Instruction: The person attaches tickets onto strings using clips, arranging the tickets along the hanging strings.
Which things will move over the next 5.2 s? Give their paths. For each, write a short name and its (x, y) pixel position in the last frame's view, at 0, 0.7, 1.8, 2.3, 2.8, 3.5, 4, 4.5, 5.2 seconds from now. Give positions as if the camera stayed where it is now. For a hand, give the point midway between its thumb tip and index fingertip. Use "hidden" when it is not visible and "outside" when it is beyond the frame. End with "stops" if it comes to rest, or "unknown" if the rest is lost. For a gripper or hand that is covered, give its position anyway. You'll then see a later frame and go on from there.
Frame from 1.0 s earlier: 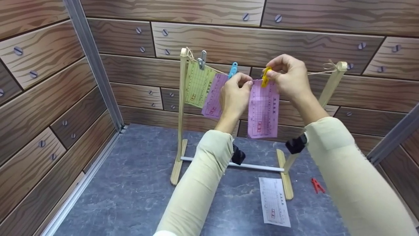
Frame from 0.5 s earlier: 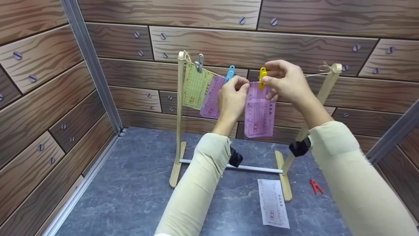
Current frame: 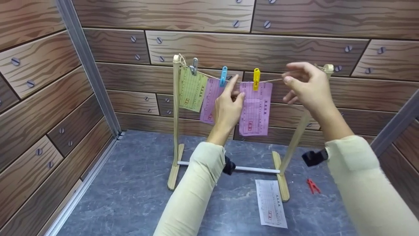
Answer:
white paper ticket: (271, 203) (271, 203) (271, 203) (272, 202) (271, 201) (267, 200) (266, 200) (265, 203) (269, 174)
red clip: (313, 186) (313, 186) (313, 186) (314, 185) (315, 185) (316, 185) (317, 187) (318, 189) (320, 152)
left hand: (246, 88) (250, 118) (257, 179) (263, 185) (261, 190) (258, 184) (259, 183) (258, 183) (263, 158)
right hand: (287, 78) (319, 121) (318, 187) (318, 191) (318, 191) (321, 192) (323, 193) (323, 188) (322, 147)

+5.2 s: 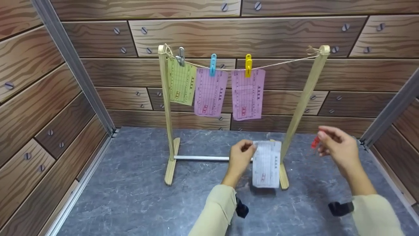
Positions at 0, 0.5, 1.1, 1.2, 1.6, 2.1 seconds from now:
white paper ticket: (266, 165) (277, 137) (289, 102) (290, 100) (291, 95) hidden
red clip: (317, 140) (318, 110) (318, 70) (316, 62) (301, 53) hidden
left hand: (260, 148) (268, 121) (275, 87) (275, 84) (276, 77) unknown
right hand: (320, 134) (322, 107) (322, 71) (321, 63) (308, 51) unknown

